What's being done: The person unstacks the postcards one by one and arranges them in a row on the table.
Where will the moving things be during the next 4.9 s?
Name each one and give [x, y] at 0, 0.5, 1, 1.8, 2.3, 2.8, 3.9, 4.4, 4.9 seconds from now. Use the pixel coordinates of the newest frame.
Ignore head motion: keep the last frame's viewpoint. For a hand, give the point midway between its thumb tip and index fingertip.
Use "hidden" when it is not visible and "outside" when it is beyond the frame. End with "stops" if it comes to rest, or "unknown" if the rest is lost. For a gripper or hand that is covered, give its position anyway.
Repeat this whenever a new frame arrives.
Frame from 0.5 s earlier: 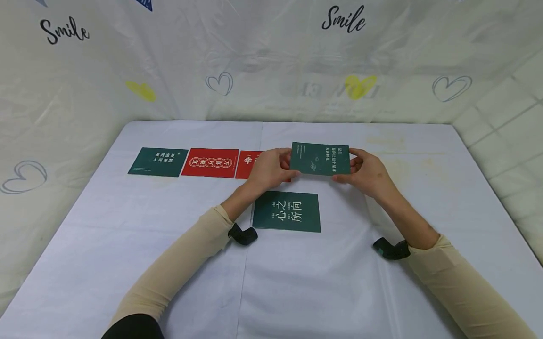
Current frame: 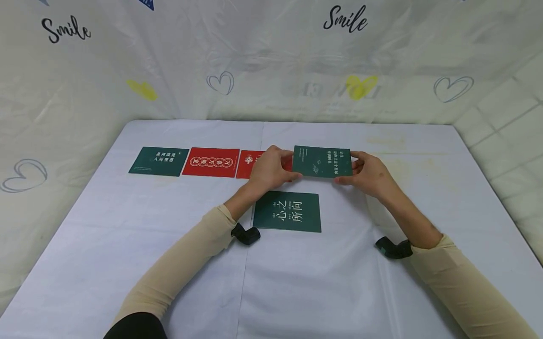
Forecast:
left hand: [305, 164] [306, 167] [305, 168] [305, 169] [305, 169] [305, 164] [295, 177] [294, 189] [287, 197]
right hand: [351, 166] [351, 168] [351, 169] [351, 170] [351, 170] [347, 158] [326, 173] [317, 187] [311, 198]

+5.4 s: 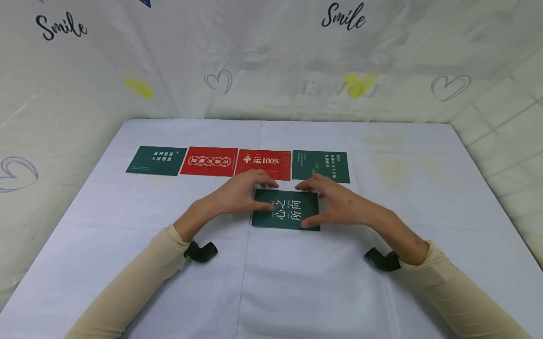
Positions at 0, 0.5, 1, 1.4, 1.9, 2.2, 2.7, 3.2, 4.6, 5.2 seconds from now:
green postcard reading 心之所向: [286, 210] [286, 210] [287, 208] [286, 207] [286, 207] [286, 207] [288, 201] [291, 185] [310, 162] [316, 162]
left hand: [283, 200] [281, 206] [281, 209] [281, 210] [280, 210] [281, 208] [284, 204] [285, 190] [301, 168] [306, 166]
right hand: [306, 207] [305, 211] [306, 210] [306, 208] [307, 208] [307, 208] [309, 202] [319, 185] [340, 161] [345, 160]

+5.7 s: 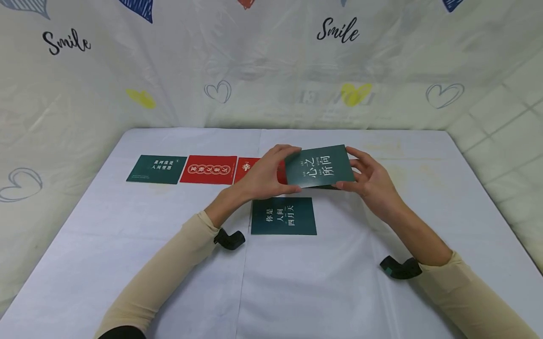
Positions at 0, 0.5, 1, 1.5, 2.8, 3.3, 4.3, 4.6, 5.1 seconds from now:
green postcard reading 心之所向: [319, 167] [325, 164] [334, 161] [340, 161] [356, 159] [364, 160] [377, 165] [379, 166] [380, 170]
left hand: [308, 170] [313, 165] [315, 162] [322, 163] [339, 160] [345, 161] [357, 169] [359, 170] [359, 177]
right hand: [347, 165] [356, 160] [363, 159] [369, 159] [387, 163] [393, 163] [407, 168] stops

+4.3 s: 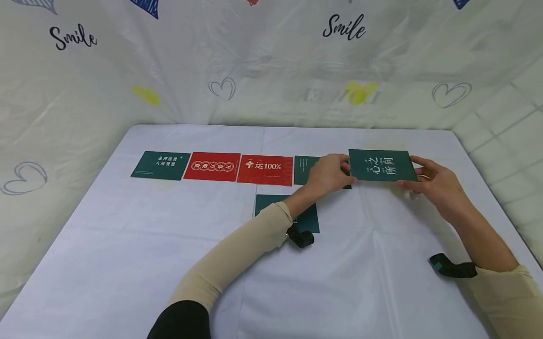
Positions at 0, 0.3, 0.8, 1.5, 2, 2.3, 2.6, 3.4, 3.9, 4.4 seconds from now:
left hand: [361, 168] [363, 169] [363, 176] [363, 176] [363, 176] [364, 176] [365, 171] [354, 175] [336, 182] [322, 183]
right hand: [412, 168] [414, 168] [414, 170] [413, 174] [414, 179] [413, 177] [412, 171] [398, 161] [378, 166] [362, 167]

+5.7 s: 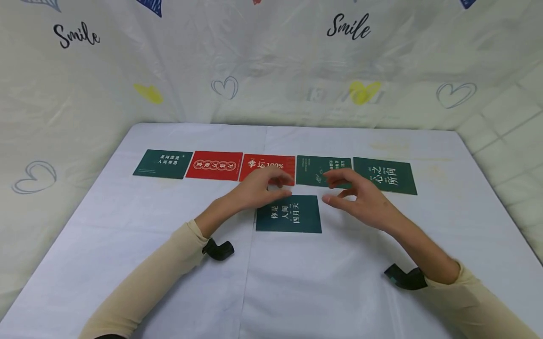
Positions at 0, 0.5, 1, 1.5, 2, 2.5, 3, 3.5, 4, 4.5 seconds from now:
teal postcard reading 你是人间四月天: [288, 213] [288, 213] [288, 213] [288, 213] [289, 213] [292, 210] [294, 206] [296, 198] [301, 186] [305, 178]
left hand: [298, 190] [288, 197] [286, 202] [284, 210] [283, 214] [283, 211] [285, 206] [287, 199] [291, 188] [295, 182]
right hand: [331, 187] [320, 197] [314, 205] [311, 214] [312, 215] [315, 215] [317, 211] [322, 203] [330, 189] [338, 180]

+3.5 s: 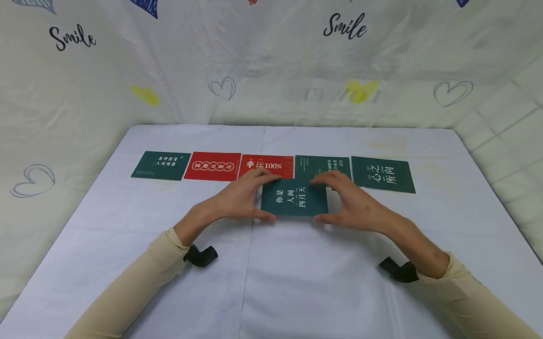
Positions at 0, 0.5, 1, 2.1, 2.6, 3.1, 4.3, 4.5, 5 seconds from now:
teal postcard reading 你是人间四月天: [294, 198] [299, 186] [303, 178] [315, 174] [319, 174] [324, 172] [341, 167] [347, 165] [357, 164]
left hand: [285, 199] [289, 188] [293, 182] unknown
right hand: [321, 203] [328, 189] [336, 179] [346, 174] [349, 173] [353, 171] [374, 165] [380, 164] [391, 164]

